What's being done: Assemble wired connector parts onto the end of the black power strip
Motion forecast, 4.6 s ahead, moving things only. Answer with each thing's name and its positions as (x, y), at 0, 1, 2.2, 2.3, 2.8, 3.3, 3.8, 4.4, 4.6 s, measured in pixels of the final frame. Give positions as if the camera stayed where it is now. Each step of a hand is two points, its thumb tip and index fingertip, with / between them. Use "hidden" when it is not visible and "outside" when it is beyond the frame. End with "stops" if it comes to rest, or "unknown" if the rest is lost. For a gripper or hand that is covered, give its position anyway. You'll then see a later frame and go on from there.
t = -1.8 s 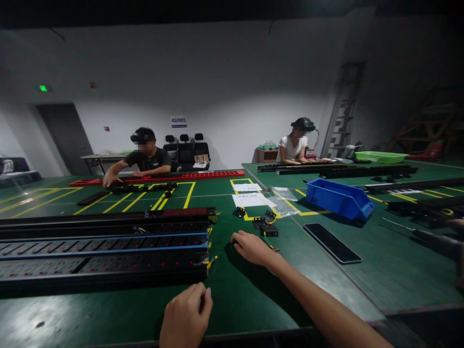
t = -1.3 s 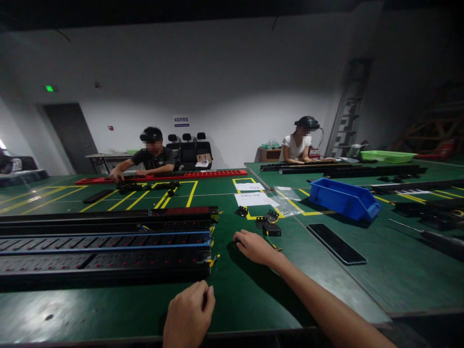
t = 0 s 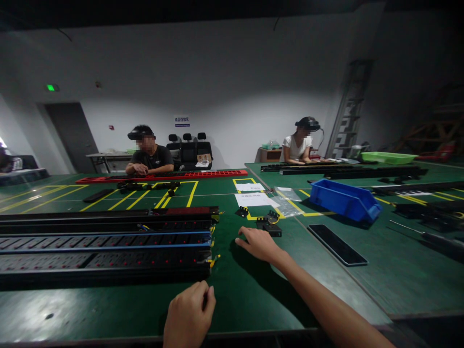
left hand: (208, 288)/(206, 307) (208, 288)/(205, 307) (209, 280)/(208, 295) (211, 268)/(213, 277) (218, 254)/(225, 252) (206, 250)/(207, 252) (208, 252)/(210, 255) (218, 256)/(216, 260) (213, 258)/(211, 257)
right hand: (238, 241)/(240, 237) (238, 240)/(238, 244) (219, 242)/(217, 241) (219, 245)/(217, 243) (222, 259)/(219, 247) (220, 254)/(220, 250) (221, 259)/(216, 259) (220, 258)/(217, 257) (219, 257)/(218, 254)

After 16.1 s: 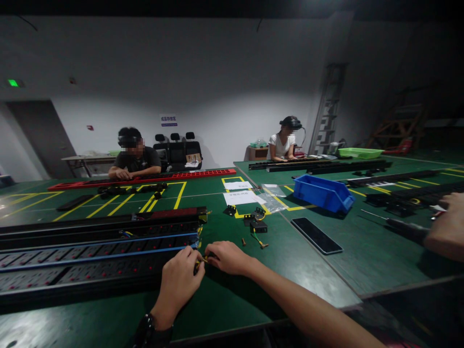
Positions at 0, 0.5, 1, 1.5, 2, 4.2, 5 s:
black rectangular module: (259, 227) (259, 227) (259, 227) (259, 227) (260, 225) (267, 231) (267, 233)
right hand: (209, 261)/(206, 258) (210, 261)/(206, 258) (209, 261)/(207, 257) (218, 243)/(217, 241) (260, 221)/(266, 222) (266, 225)/(269, 226) (233, 213)/(230, 209)

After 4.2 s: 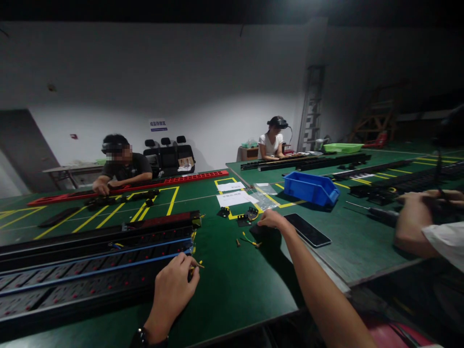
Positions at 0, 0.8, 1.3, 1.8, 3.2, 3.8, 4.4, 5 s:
small black connector block: (224, 212) (222, 212) (218, 229) (219, 237) (204, 259) stops
right hand: (260, 224)/(262, 225) (227, 215)/(223, 212) (222, 220)/(229, 220) (222, 230)/(216, 233) (203, 267)/(203, 263) stops

